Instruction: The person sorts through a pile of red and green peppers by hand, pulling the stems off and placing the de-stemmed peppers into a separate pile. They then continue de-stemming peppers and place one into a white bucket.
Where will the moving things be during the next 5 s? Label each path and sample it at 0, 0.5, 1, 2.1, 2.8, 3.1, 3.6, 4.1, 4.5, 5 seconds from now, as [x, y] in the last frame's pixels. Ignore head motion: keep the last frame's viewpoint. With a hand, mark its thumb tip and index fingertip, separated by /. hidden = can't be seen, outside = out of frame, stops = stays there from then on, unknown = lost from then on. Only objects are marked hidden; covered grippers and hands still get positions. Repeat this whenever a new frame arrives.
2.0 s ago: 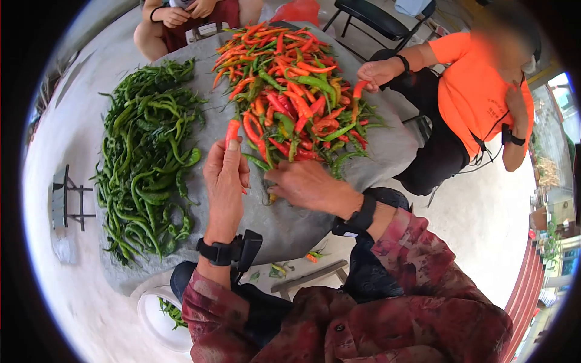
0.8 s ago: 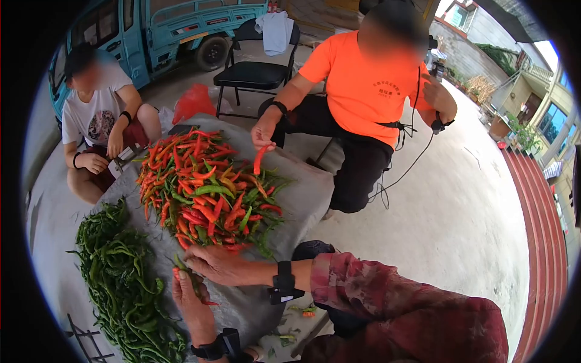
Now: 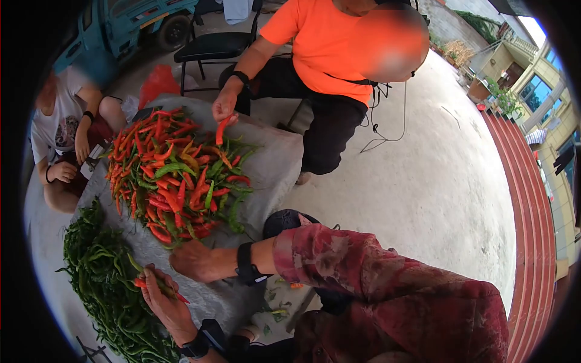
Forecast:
small bunch of red and green peppers: [158, 286] [151, 287] [174, 279] [179, 277] [180, 275] stops
short dark green pepper: hidden [173, 267] [161, 246] hidden hidden hidden hidden hidden hidden hidden
left hand: [146, 271]/[151, 265] [138, 272]/[142, 267] [171, 265]/[174, 257] [180, 261]/[178, 258] [180, 262]/[180, 259] [180, 261]/[181, 259] [180, 262]/[179, 258] stops
right hand: [183, 266]/[182, 260] [186, 271]/[176, 265] [165, 253]/[170, 250] [175, 244]/[182, 237] [177, 247]/[184, 239] [177, 249]/[183, 240] unknown

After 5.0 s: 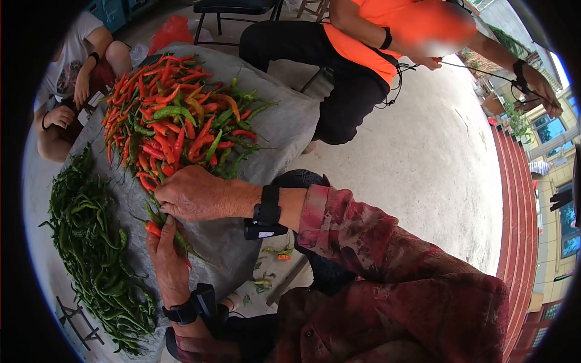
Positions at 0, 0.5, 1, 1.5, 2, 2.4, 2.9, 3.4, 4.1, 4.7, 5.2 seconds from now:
small bunch of red and green peppers: [169, 233] [166, 233] [153, 238] [155, 236] [166, 233] [161, 240] [161, 236] [165, 230] [165, 218] [156, 230] [162, 233]
curled orange pepper: hidden hidden [191, 99] [188, 103] [166, 200] [165, 224] [168, 220] [169, 215] hidden hidden [202, 214]
thick curved green pepper: hidden hidden [217, 189] [217, 189] [217, 189] [217, 189] [227, 180] [174, 196] [166, 189] [176, 170] [165, 184]
left hand: [169, 220]/[167, 210] [167, 219]/[167, 210] [147, 219]/[153, 212] [148, 218]/[157, 212] [163, 212]/[167, 207] [156, 219]/[159, 212] [158, 217]/[161, 211] [163, 214]/[170, 211] [164, 215]/[168, 207] [150, 216]/[152, 206] [152, 219]/[150, 211]
right hand: [167, 212]/[176, 202] [164, 209]/[174, 202] [199, 127]/[196, 119] [195, 112]/[202, 108] [166, 195]/[173, 198] [194, 183]/[197, 181] [239, 174]/[229, 166] [182, 204]/[193, 194] [170, 184]/[179, 179] [166, 163]/[165, 143] [173, 149]/[174, 142]

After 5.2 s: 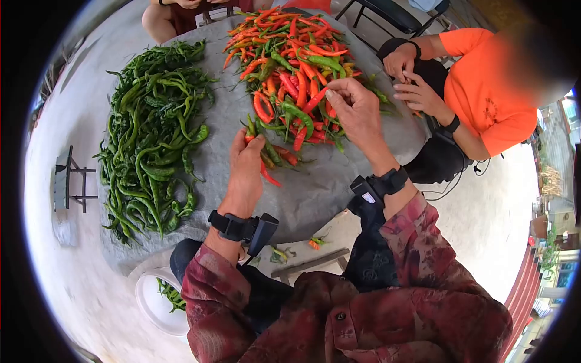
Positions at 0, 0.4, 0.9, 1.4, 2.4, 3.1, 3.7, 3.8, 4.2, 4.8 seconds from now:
thick curved green pepper: [299, 115] [287, 114] [286, 165] stops
long light green pepper: hidden hidden hidden hidden [354, 100] [254, 157] [265, 158] [264, 156] [257, 156] [246, 153]
slender yellow-green pepper: hidden hidden hidden hidden [324, 138] [323, 141] [322, 123] [309, 125] [277, 148] [267, 149]
left hand: [262, 135]/[263, 128] [259, 132]/[257, 124] [254, 131]/[240, 121] [248, 130]/[244, 129] [264, 134]/[258, 119] [237, 118]/[253, 115] [270, 126]/[278, 130] [270, 125]/[279, 126] [266, 124]/[273, 120] [248, 122]/[252, 120]
right hand: [328, 94]/[331, 90] [288, 118]/[287, 100] [290, 119]/[288, 108] [298, 97]/[301, 85] [371, 76]/[364, 81] [324, 125]/[330, 121] [321, 126]/[331, 121] [311, 135]/[322, 128] [277, 146]/[284, 134] [317, 121]/[310, 107]

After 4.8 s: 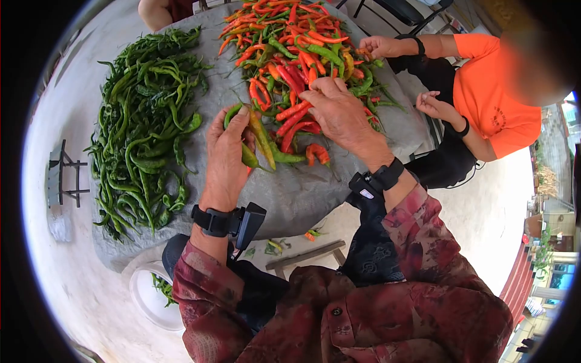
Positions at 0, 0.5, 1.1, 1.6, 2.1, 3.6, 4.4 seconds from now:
long light green pepper: [240, 143] [252, 132] [254, 141] [256, 149] stops
slender yellow-green pepper: [262, 139] [278, 132] [281, 132] [283, 131] hidden hidden hidden
tapered orange pepper: hidden [325, 78] [269, 119] [259, 128] [266, 119] hidden hidden
glossy red pepper: hidden hidden hidden hidden [325, 81] [286, 122] hidden
red-orange pepper: hidden hidden hidden hidden hidden [353, 89] [259, 114]
left hand: [243, 110]/[247, 107] [264, 117]/[258, 104] [265, 113]/[260, 108] [244, 105]/[253, 111] [264, 116]/[267, 106] [278, 120]/[283, 117] [242, 107]/[251, 110]
right hand: [317, 110]/[309, 95] [335, 92]/[340, 89] [289, 129]/[291, 125] [312, 119]/[311, 115] [339, 93]/[344, 85] [354, 102]/[359, 98] [283, 131]/[287, 119]

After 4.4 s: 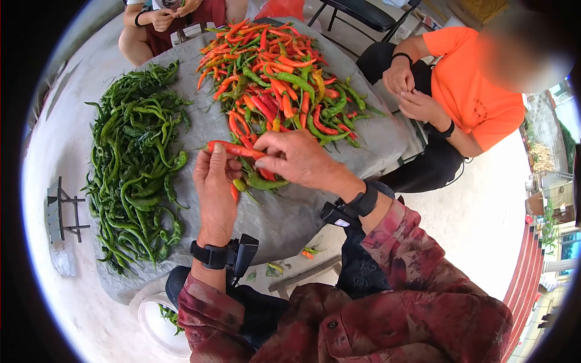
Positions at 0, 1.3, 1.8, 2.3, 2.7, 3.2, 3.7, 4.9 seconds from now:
slim green pepper: hidden hidden hidden [313, 126] [319, 113] [272, 175] [272, 162] [272, 162]
wrinkled light green pepper: [296, 82] [296, 82] [296, 82] [296, 82] [296, 82] [296, 82] [268, 112] [246, 164]
left hand: [219, 145]/[229, 146] [255, 156]/[263, 155] [277, 164]/[284, 165] [268, 160]/[265, 153] [267, 162]/[267, 154] [252, 152]/[253, 143] [242, 152]/[232, 137] [234, 147]/[239, 147]
right hand: [261, 163]/[263, 151] [280, 202]/[287, 192] [286, 140]/[285, 143] [325, 131]/[328, 128] [324, 131]/[330, 125] [273, 140]/[277, 133] [281, 119]/[287, 109] [282, 117]/[283, 108]

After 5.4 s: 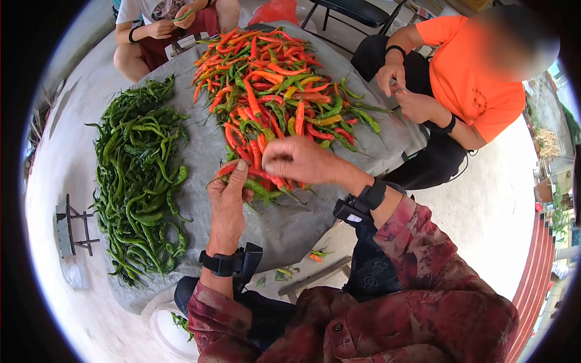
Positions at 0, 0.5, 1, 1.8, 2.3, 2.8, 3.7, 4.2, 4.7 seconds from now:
long red-orange pepper: [252, 98] [245, 97] [232, 101] [247, 152] [247, 152] hidden hidden hidden hidden
straight red pepper: hidden hidden hidden [264, 174] [280, 145] [260, 161] [266, 167] [277, 156] [284, 162]
pointed orange pepper: hidden hidden hidden hidden hidden hidden [223, 152] [214, 150] [249, 150]
left hand: [240, 162]/[247, 163] [238, 165]/[248, 165] [247, 167]/[249, 159] [231, 161]/[238, 154] [262, 173]/[251, 160] [255, 166]/[252, 159] [238, 162]/[245, 166] [227, 162]/[226, 150] [245, 170]/[242, 153]
right hand: [270, 174]/[269, 171] [250, 130]/[267, 129] [265, 121]/[274, 114] [279, 176]/[276, 167] [277, 141]/[284, 147] [263, 166]/[258, 156] [291, 166]/[302, 173] [304, 155]/[306, 151] [292, 109]/[279, 85]

